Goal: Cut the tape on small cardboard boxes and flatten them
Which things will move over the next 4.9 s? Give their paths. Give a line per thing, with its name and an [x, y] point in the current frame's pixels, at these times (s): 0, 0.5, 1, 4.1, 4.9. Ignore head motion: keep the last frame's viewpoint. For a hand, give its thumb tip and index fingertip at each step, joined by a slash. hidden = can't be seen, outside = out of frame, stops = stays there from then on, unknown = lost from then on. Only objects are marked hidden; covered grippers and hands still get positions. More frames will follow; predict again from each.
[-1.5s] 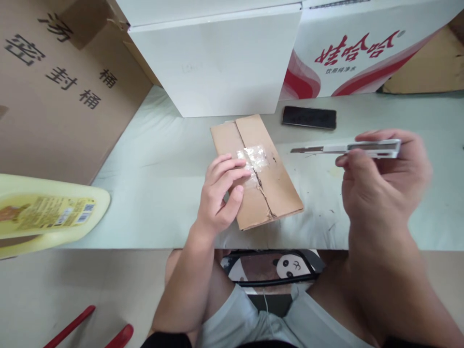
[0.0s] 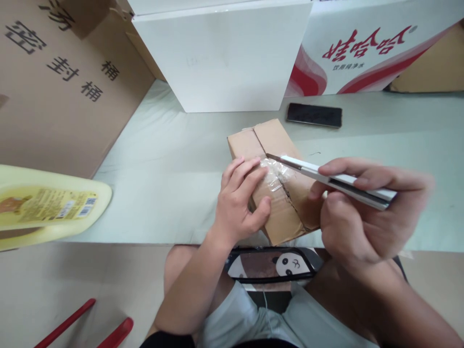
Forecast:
white utility knife: [332, 180] [328, 178] [321, 169] [328, 182] [320, 191]
right hand: [328, 187]/[353, 194] [306, 193]/[317, 170] [313, 185]/[313, 158] [335, 200]/[318, 179] [301, 185]/[299, 184]

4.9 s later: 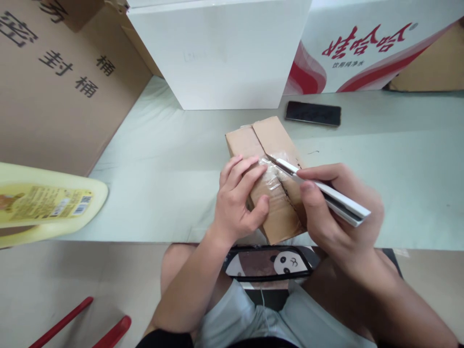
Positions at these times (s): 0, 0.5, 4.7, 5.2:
small taped cardboard box: [271, 180] [271, 180] [253, 171] [235, 160]
white utility knife: [318, 189] [316, 189] [392, 152] [300, 163]
left hand: [269, 196]/[269, 170] [268, 196]/[269, 170] [233, 182]/[237, 161] [206, 166]/[198, 153]
right hand: [298, 183]/[296, 182] [298, 184]/[294, 186] [400, 158]/[385, 150] [289, 180]/[291, 164]

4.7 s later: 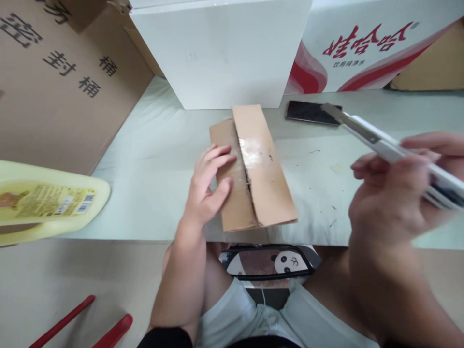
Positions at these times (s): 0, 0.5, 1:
small taped cardboard box: [254, 169] [236, 158] [248, 167]
white utility knife: [392, 150] [301, 162] [294, 158]
left hand: [234, 181]/[237, 160] [208, 165]/[200, 152] [217, 162]/[213, 159]
right hand: [399, 155]/[384, 148] [290, 179]/[291, 163] [287, 177]/[287, 169]

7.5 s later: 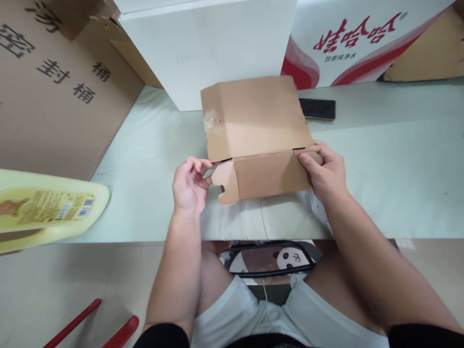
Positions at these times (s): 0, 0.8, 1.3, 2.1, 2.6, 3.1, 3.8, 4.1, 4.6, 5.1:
small taped cardboard box: [260, 138] [212, 103] [255, 116] [292, 101] [349, 76] stops
small cardboard box with open tabbed flaps: hidden [111, 74] [111, 74] [111, 74] [111, 74] [111, 74] [113, 87] [124, 94] [227, 185] [228, 205]
left hand: [192, 156]/[197, 172] [200, 155]/[189, 149] [225, 159]/[216, 152] [226, 162]/[219, 157] [220, 163]/[216, 162] [161, 166]/[166, 166] [109, 179]/[120, 184] [104, 181]/[109, 189] [139, 158]/[148, 154] [208, 168]/[170, 135]
right hand: [297, 155]/[302, 155] [291, 164]/[290, 154] [270, 192]/[267, 173] unknown

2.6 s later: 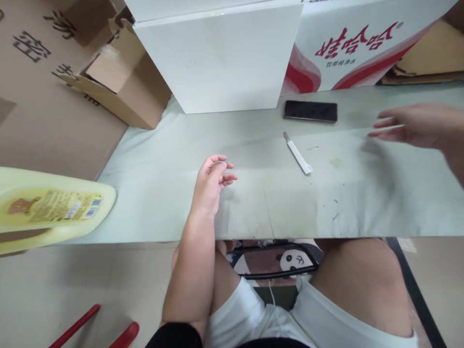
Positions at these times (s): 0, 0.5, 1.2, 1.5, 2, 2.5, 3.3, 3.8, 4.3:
small cardboard box with open tabbed flaps: [125, 77] [125, 77] [123, 90] [134, 97] [239, 182] [240, 201] [224, 221] [234, 211] [253, 191]
left hand: [228, 162]/[223, 161] [172, 164]/[175, 165] [121, 178]/[131, 183] [116, 180]/[121, 187] [152, 156]/[159, 154] [221, 165]/[183, 134] [184, 171]/[172, 139] unknown
right hand: [378, 112]/[376, 117] [245, 144]/[246, 144] [113, 118]/[112, 108] [151, 123]/[144, 117] [236, 191]/[249, 189] [297, 292]/[281, 254] [269, 314]/[249, 285] [267, 299]/[247, 274] [277, 209]/[274, 176]

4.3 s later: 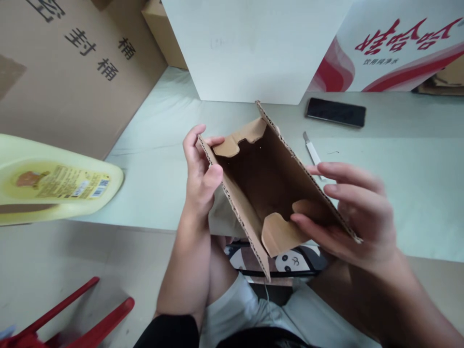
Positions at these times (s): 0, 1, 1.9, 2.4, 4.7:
white utility knife: [312, 152] [312, 152] [312, 152] hidden [336, 185]
small cardboard box with open tabbed flaps: hidden [277, 182] [271, 168] [297, 139] [292, 164]
left hand: [222, 152]/[201, 131] [241, 161]/[247, 142] [200, 147]/[210, 131] [239, 159]/[245, 180] [271, 181]/[278, 161]
right hand: [299, 215]/[321, 183] [294, 225]/[284, 203] [304, 201]/[309, 158] [326, 204]/[321, 160] [326, 204]/[318, 206]

